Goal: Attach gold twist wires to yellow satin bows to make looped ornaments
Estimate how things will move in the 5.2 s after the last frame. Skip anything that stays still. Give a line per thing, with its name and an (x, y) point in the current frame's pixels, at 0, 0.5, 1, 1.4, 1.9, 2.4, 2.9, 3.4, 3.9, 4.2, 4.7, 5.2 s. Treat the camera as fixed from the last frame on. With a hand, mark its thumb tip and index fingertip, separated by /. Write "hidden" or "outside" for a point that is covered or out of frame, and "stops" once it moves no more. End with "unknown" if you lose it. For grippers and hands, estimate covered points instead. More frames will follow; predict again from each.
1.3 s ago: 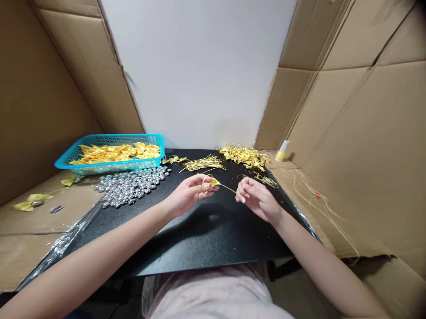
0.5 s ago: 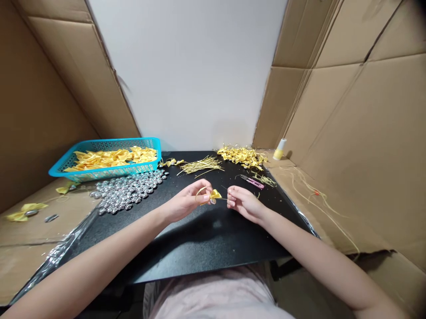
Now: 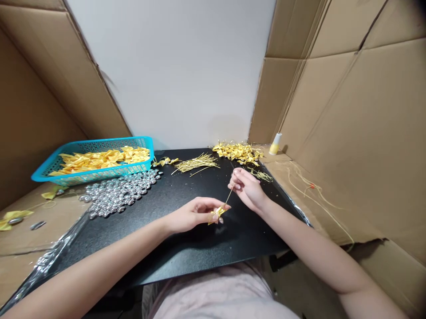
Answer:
yellow satin bow with gold wire: (218, 214) (217, 201) (207, 188) (210, 194) (217, 208) (211, 201) (179, 179) (170, 183) (160, 182) (172, 187) (197, 196) (199, 195)
left hand: (222, 218)/(229, 210) (219, 204)/(223, 190) (204, 192)/(207, 175) (207, 201)/(213, 184) (213, 214)/(227, 205) (209, 209)/(213, 198) (171, 183)/(172, 167) (163, 194)/(158, 170) (158, 191)/(149, 172) (164, 197)/(162, 181) (194, 203)/(199, 184) (197, 201)/(200, 183)
right hand: (233, 171)/(238, 175) (249, 178)/(248, 183) (237, 179)/(240, 183) (218, 193)/(223, 197) (196, 163)/(204, 170) (208, 173)/(213, 179) (206, 181)/(209, 186) (201, 195)/(204, 203) (197, 199)/(200, 207) (202, 192)/(205, 197) (217, 195)/(217, 197) (212, 199)/(212, 203)

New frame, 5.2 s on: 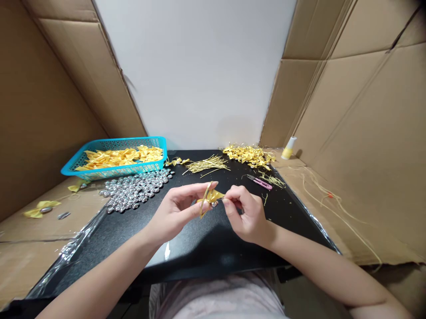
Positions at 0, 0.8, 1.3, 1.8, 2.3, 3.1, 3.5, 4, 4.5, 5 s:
left hand: (211, 204)/(214, 186) (209, 205)/(214, 187) (212, 206)/(216, 189) (211, 207)/(215, 190) (211, 208)/(217, 198) (215, 205)/(218, 198) (214, 202)/(216, 185) (213, 204)/(214, 183) (211, 206)/(213, 186) (215, 204)/(218, 186)
right hand: (225, 202)/(226, 206) (224, 200)/(225, 204) (223, 202)/(224, 205) (222, 201)/(223, 205) (222, 203)/(222, 207) (219, 202)/(220, 206) (219, 196)/(217, 202) stops

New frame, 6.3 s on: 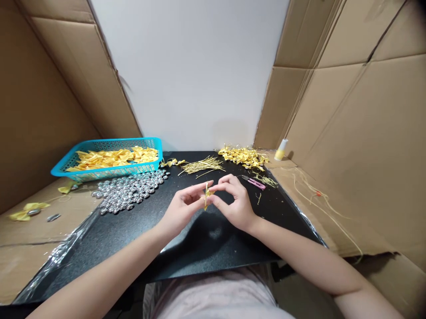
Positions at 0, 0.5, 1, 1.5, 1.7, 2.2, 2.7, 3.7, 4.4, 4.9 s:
yellow satin bow with gold wire: (208, 196) (208, 199) (211, 202) (212, 198) (214, 199) (215, 203) (213, 191) (206, 190) (214, 185) (212, 188)
left hand: (212, 198)/(212, 183) (214, 200)/(215, 187) (216, 202)/(219, 189) (215, 201)/(220, 187) (215, 203)/(218, 189) (216, 204)/(219, 191) (213, 193)/(215, 182) (208, 189)/(211, 183) (212, 190)/(217, 186) (209, 186)/(214, 184)
right hand: (211, 195)/(210, 193) (212, 195)/(211, 199) (217, 193)/(215, 198) (221, 179)/(221, 183) (223, 178)/(219, 177) (236, 166)/(233, 164) (221, 180)/(220, 180) unknown

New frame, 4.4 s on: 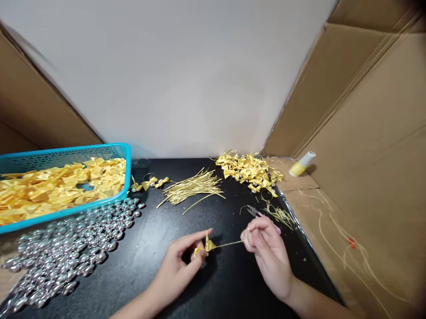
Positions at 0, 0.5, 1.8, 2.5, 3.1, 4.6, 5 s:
left hand: (205, 248)/(213, 233) (200, 242)/(208, 228) (204, 246)/(201, 247) (205, 249)/(199, 248) (204, 247)/(198, 249) stops
right hand: (254, 230)/(247, 234) (213, 252)/(213, 250) (214, 254)/(217, 262) stops

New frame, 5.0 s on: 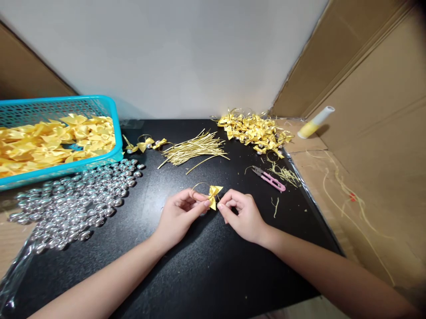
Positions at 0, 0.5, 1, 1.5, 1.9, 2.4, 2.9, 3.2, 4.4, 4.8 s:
right hand: (219, 207)/(224, 212) (218, 206)/(223, 211) (218, 205)/(223, 211) (218, 206)/(222, 211) (218, 206)/(221, 211) (216, 207)/(218, 210) (216, 206)/(217, 211) (216, 206)/(217, 212) (213, 201)/(210, 200) (218, 199)/(214, 203)

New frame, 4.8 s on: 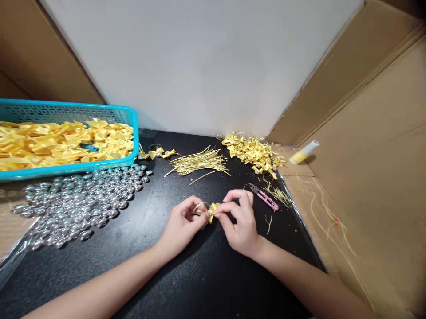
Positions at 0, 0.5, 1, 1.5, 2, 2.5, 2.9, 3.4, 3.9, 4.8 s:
right hand: (220, 210)/(216, 213) (220, 202)/(218, 202) (219, 211)/(215, 209) (219, 218)/(215, 218) (218, 221)/(214, 223) (222, 220)/(220, 216) (220, 220)/(218, 216) (225, 217)/(224, 212) (218, 224)/(207, 225) (226, 210)/(220, 208)

